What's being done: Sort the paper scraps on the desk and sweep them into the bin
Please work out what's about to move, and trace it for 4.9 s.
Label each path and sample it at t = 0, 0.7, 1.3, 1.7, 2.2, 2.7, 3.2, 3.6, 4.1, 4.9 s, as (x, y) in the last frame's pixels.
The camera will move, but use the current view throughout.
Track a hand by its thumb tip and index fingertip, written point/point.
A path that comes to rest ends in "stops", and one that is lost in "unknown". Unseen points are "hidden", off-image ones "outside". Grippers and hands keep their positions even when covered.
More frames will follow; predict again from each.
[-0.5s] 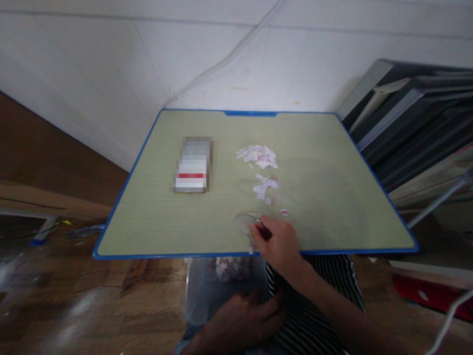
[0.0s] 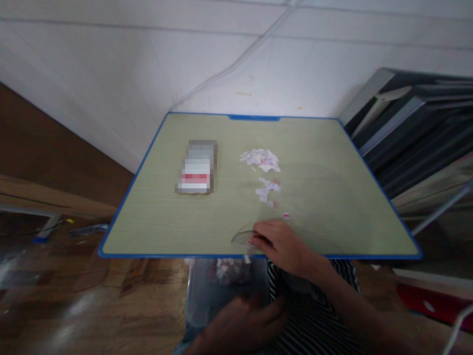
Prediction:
curved metal tweezers: (251, 231) (309, 201) (305, 187) (301, 182) (294, 176) (298, 209) (290, 210) (286, 208) (312, 199) (297, 193)
brown paper scrap: (276, 204) (277, 203) (270, 225) stops
brown paper scrap: (277, 181) (277, 181) (277, 181) (277, 181) (275, 181) (277, 211) (272, 224) stops
right hand: (252, 238)/(259, 246) (304, 207)/(311, 217) (301, 193)/(307, 201) (298, 192)/(305, 200) (295, 183)/(299, 189) (296, 215)/(304, 224) (288, 213)/(295, 222) (284, 214)/(291, 223) (308, 207)/(317, 216) (294, 201)/(304, 210)

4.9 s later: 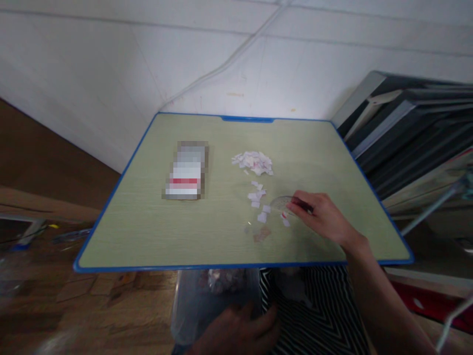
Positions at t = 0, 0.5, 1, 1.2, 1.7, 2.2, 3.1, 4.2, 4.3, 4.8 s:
curved metal tweezers: (291, 198) (286, 197) (281, 190) (284, 193) (286, 199) (295, 195) (279, 218) (318, 218) (308, 221) (283, 203)
red and white paper scrap: (284, 215) (284, 215) (284, 215) (284, 215) (284, 215) (284, 215) hidden (297, 217) hidden hidden
white paper scrap: (262, 217) (260, 223) (260, 223) (260, 223) (260, 223) (260, 223) (259, 222) (302, 212) stops
right hand: (288, 206)/(298, 215) (286, 204)/(294, 213) (280, 195)/(285, 203) (284, 199)/(289, 206) (283, 205)/(291, 213) (294, 202)/(300, 209) (280, 221)/(284, 229) (313, 225)/(319, 238) (305, 226)/(310, 239) (284, 208)/(288, 217)

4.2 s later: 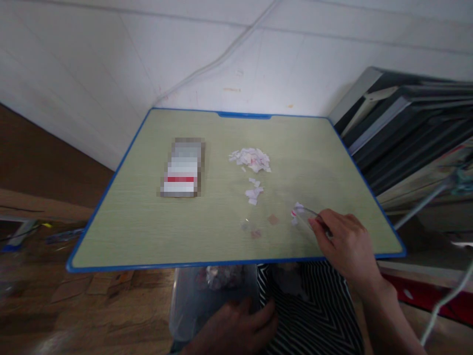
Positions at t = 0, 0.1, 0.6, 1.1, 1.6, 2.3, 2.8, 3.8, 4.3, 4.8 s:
curved metal tweezers: (314, 214) (304, 217) (280, 200) (269, 220) (284, 203) (271, 198) (290, 206) (289, 200) (294, 211) (277, 210)
right hand: (309, 220)/(315, 233) (301, 222)/(306, 234) (281, 204)/(285, 213) (270, 221)/(273, 231) (279, 208)/(284, 215) (270, 200)/(275, 207) (287, 211)/(297, 221) (286, 206)/(294, 216) (292, 215)/(297, 223) (278, 212)/(283, 221)

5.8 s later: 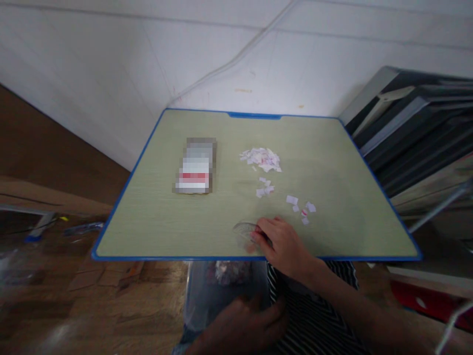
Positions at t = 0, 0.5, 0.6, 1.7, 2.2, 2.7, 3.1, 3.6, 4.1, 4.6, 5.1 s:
curved metal tweezers: (253, 226) (234, 254) (243, 241) (294, 190) (295, 187) (295, 201) (303, 204) (311, 203) (282, 208) (270, 230) (296, 199)
right hand: (254, 231)/(257, 240) (233, 258)/(242, 263) (242, 247)/(252, 253) (292, 195)/(296, 202) (293, 194)/(296, 200) (293, 206)/(298, 212) (301, 210)/(304, 217) (306, 208)/(312, 215) (278, 215)/(282, 224) (277, 225)/(280, 235) (291, 205)/(295, 212)

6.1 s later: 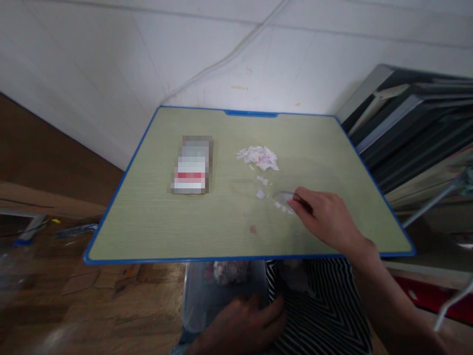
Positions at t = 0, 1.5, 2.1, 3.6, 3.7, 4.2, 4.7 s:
curved metal tweezers: (293, 194) (282, 193) (282, 194) (296, 206) (296, 206) (295, 204) (295, 202)
square white paper scrap: (260, 194) (260, 194) (259, 200) (271, 214) (271, 214) (271, 209) (265, 233)
right hand: (292, 199)/(297, 208) (280, 198)/(286, 207) (281, 203)/(285, 209) (294, 210)/(299, 219) stops

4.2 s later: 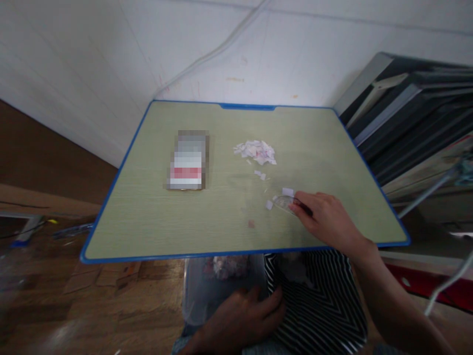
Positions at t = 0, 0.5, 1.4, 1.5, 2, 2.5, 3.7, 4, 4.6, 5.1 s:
curved metal tweezers: (293, 198) (293, 197) (287, 217) (288, 208) (287, 217) (300, 201) (294, 206) (297, 205) (293, 182) (328, 183)
square white paper scrap: (269, 204) (263, 228) (263, 228) (263, 228) (264, 223) (269, 207) (270, 211) (274, 208) (285, 212) (285, 212)
right hand: (291, 205)/(293, 210) (291, 204)/(296, 212) (283, 220)/(290, 228) (284, 216)/(290, 223) (285, 223)/(290, 231) (295, 210)/(302, 220) (292, 209)/(297, 215) (293, 212)/(297, 221) (295, 185)/(294, 189) (326, 193)/(333, 201)

